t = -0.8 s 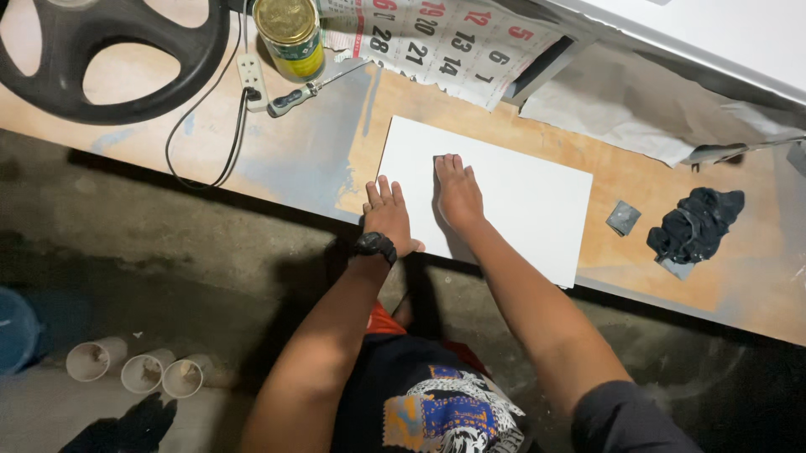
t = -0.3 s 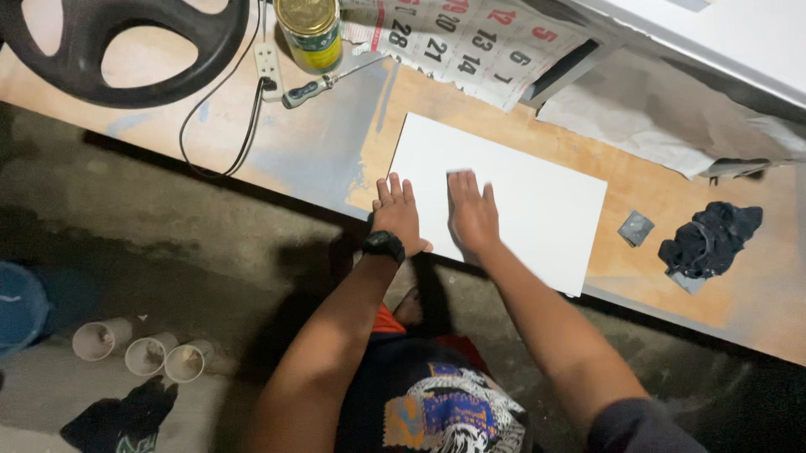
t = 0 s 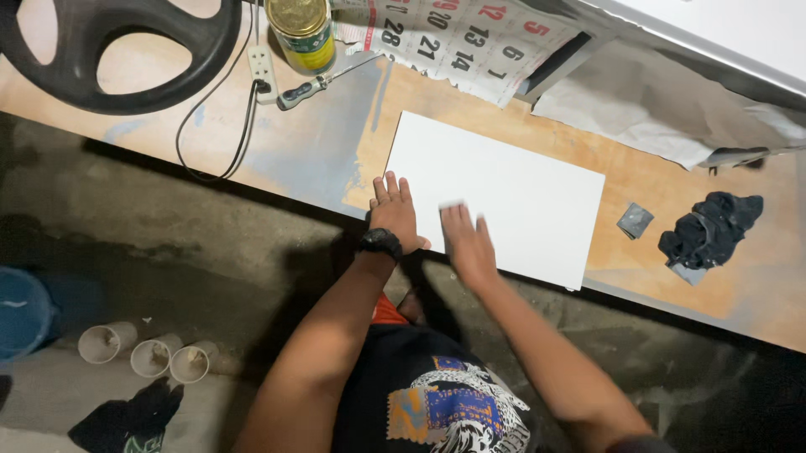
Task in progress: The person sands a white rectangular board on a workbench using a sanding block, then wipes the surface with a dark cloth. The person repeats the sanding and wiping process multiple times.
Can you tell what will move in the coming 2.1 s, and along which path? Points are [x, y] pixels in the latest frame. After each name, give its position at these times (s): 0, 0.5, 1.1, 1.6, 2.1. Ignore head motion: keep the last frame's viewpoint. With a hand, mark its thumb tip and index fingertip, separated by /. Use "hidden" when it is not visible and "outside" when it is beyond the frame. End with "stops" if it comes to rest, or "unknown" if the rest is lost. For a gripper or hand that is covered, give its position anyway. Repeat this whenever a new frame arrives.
small gray sanding block: [452, 211] [437, 162] [433, 150] [437, 195] [437, 233]
left hand: [428, 245]/[401, 178] [428, 246]/[402, 179] [426, 244]/[400, 177] [426, 243]/[401, 175] [395, 241]/[385, 191]
right hand: [461, 238]/[446, 207] [444, 185]/[430, 161] [440, 173]/[426, 148] [441, 216]/[426, 190] [442, 254]/[425, 228]

